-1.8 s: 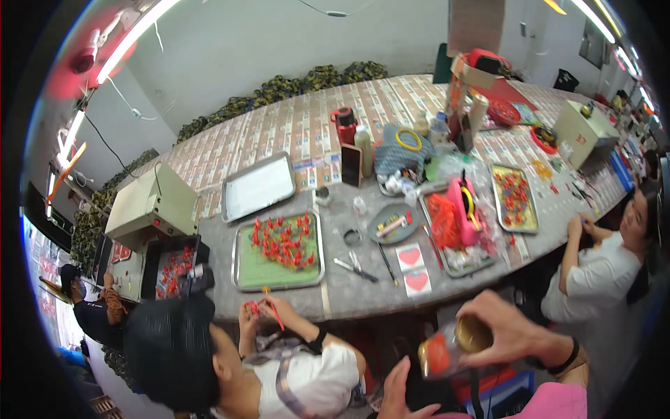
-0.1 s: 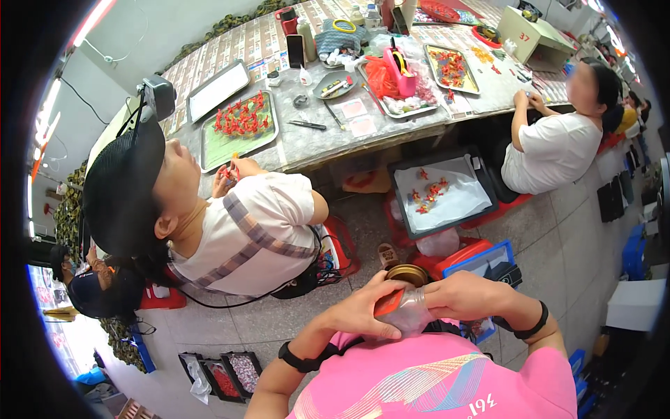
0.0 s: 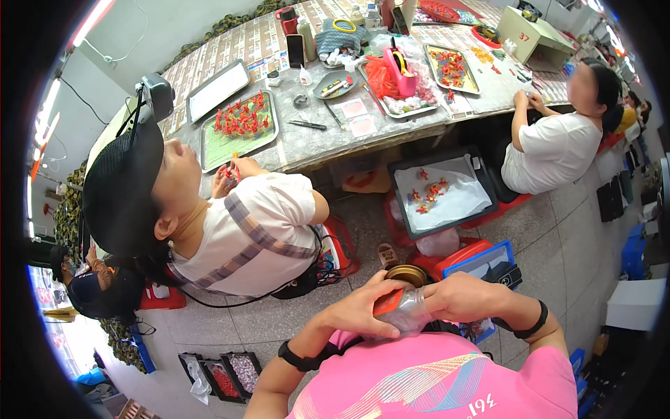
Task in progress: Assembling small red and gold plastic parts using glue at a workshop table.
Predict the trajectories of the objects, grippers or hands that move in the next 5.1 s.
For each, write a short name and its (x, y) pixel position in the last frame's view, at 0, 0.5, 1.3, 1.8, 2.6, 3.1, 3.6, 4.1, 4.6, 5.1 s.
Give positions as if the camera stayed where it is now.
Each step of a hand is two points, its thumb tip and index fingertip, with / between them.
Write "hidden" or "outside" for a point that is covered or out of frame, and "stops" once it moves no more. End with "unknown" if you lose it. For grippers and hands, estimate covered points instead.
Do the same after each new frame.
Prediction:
clear plastic jar with red label: (401, 311) (391, 316) (401, 331) (404, 342) (402, 346) (384, 360) (379, 362) (380, 367) (380, 377) (373, 375)
gold jar lid: (406, 277) (403, 280) (417, 296) (426, 308) (418, 316) (394, 331) (388, 334) (396, 335) (404, 344) (393, 339)
small clear plastic bag: (416, 309) (411, 314) (422, 330) (438, 342) (426, 337) (402, 350) (401, 352) (404, 357) (413, 374) (406, 372)
left hand: (399, 339)/(410, 286) (387, 342)/(406, 290) (401, 350)/(417, 303) (409, 351)/(427, 316) (416, 347)/(415, 327) (401, 358)/(391, 346) (395, 354)/(389, 347) (394, 370)/(396, 344) (390, 382)/(405, 351) (379, 382)/(396, 347)
right hand: (431, 320)/(427, 314) (442, 318)/(438, 314) (438, 335)/(419, 336) (448, 351)/(412, 341) (443, 347)/(410, 342) (417, 356)/(384, 355) (417, 352)/(389, 355) (420, 365)/(391, 363) (428, 377)/(409, 379) (414, 375)/(406, 372)

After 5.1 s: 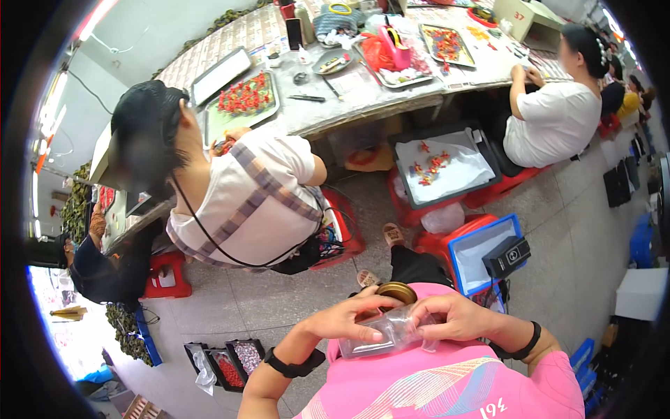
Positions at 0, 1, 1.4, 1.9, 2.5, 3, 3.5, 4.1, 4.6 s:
clear plastic jar with red label: (375, 334) (357, 323) (349, 324) (350, 345) (353, 345) (361, 342) (359, 344) (374, 271) (382, 130)
gold jar lid: (396, 292) (364, 279) (357, 287) (362, 307) (392, 313) (402, 337) (391, 334) (381, 246) (387, 92)
small clear plastic bag: (410, 329) (378, 325) (357, 330) (364, 349) (367, 350) (374, 339) (368, 342) hidden hidden
left hand: (382, 340)/(400, 304) (356, 344)/(375, 286) (326, 346)/(365, 295) (326, 365)/(368, 315) (324, 362)/(384, 322) (356, 353)/(388, 306) (359, 355)/(378, 307) (371, 286)/(358, 232) (369, 158)/(362, 143)
right hand: (419, 333)/(411, 329) (395, 310)/(383, 308) (429, 284)/(419, 287) (398, 313)/(386, 311) (398, 345)/(370, 297) (416, 355)/(384, 308) (393, 364)/(377, 305) (399, 283)/(364, 225) (404, 101)/(371, 92)

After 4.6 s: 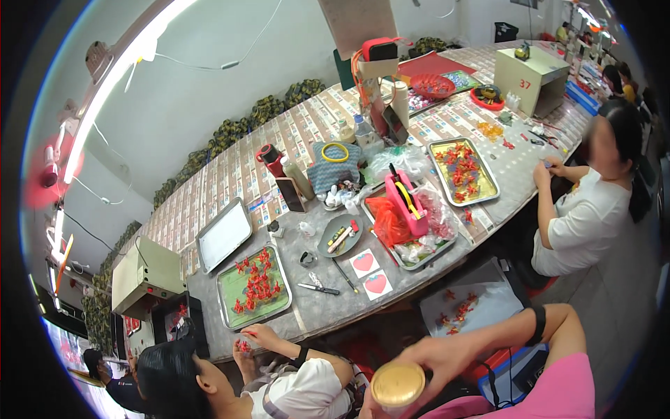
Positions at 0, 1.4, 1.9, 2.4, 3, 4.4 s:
left hand: outside/(380, 379) outside/(379, 417) outside outside unknown
right hand: (414, 400)/(381, 380) (375, 214)/(370, 221) outside unknown

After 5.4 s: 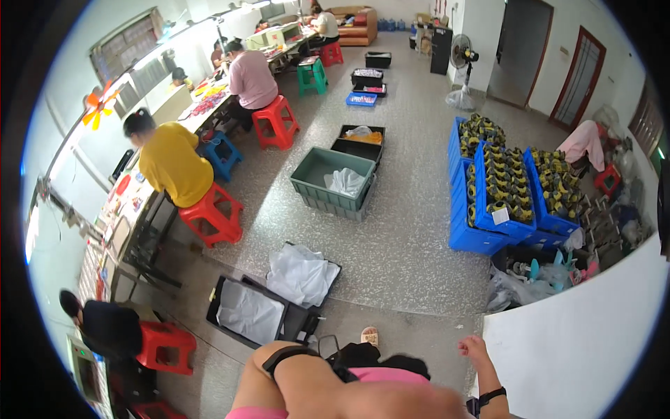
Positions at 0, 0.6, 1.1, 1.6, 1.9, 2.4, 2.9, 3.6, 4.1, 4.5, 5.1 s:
right hand: (465, 341)/(464, 342) (477, 260)/(475, 263) (450, 120)/(450, 122) (452, 112)/(452, 112) (411, 70)/(411, 71) (369, 68)/(370, 69) (330, 61)/(330, 61) (292, 47)/(292, 47) (292, 51)/(293, 51) (291, 50)/(291, 50) (283, 46)/(282, 46)

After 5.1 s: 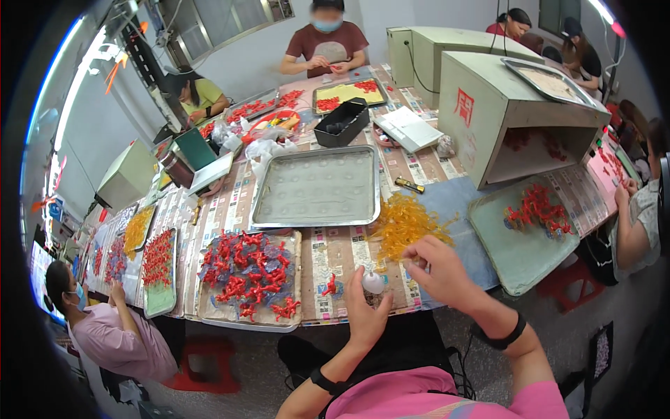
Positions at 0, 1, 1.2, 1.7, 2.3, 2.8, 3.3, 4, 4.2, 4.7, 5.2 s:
empty metal tray: (317, 188) (312, 170) (305, 155) (299, 129) (252, 195) (264, 200) (270, 196) stops
small white glue bottle: (373, 283) (378, 284) (373, 285) (372, 284) (374, 285) (375, 286) (375, 284) (373, 285) (376, 285) (369, 292) (375, 304)
left hand: (390, 295)/(361, 269) (399, 301)/(368, 272) (398, 301)/(365, 273) (396, 301)/(363, 271) (400, 301)/(368, 272) (399, 305)/(371, 275) (396, 303)/(368, 273) (392, 288)/(376, 269) (394, 287)/(379, 271) (389, 298)/(387, 281) (387, 318)/(393, 303)
right hand: (409, 263)/(410, 254) (363, 203)/(357, 200) (374, 183)/(369, 180) (373, 142)/(368, 135) (292, 202)/(287, 200) (300, 221)/(298, 219) (311, 227)/(307, 220) (380, 284)/(382, 274) (378, 281)/(381, 275) (373, 287)/(373, 282) (380, 262)/(371, 258)

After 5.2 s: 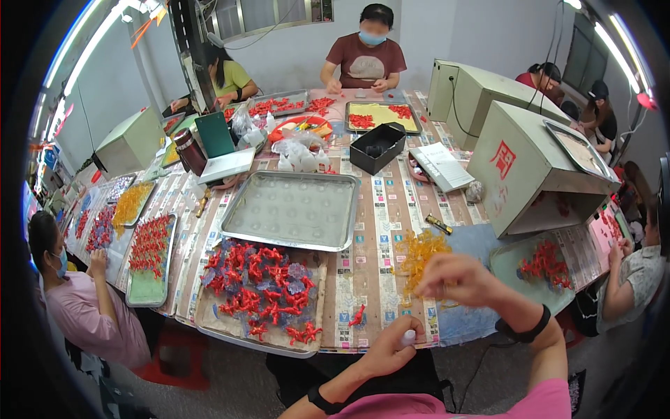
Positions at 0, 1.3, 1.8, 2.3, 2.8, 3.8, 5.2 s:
small white glue bottle: (408, 337) (406, 339) (398, 329) (401, 323) (407, 325) (412, 325) (412, 321)
left hand: (411, 350)/(420, 336) (416, 342)/(413, 327) (409, 336)/(405, 308) (411, 331)/(404, 304) (413, 330)/(408, 306) (418, 329)/(411, 305) (419, 327)/(410, 304)
right hand: (428, 300)/(421, 295) (387, 179)/(386, 179) (473, 308)/(474, 306) (470, 311)/(473, 310) (424, 317)/(420, 310) (415, 322)/(416, 317) (416, 317)/(414, 311)

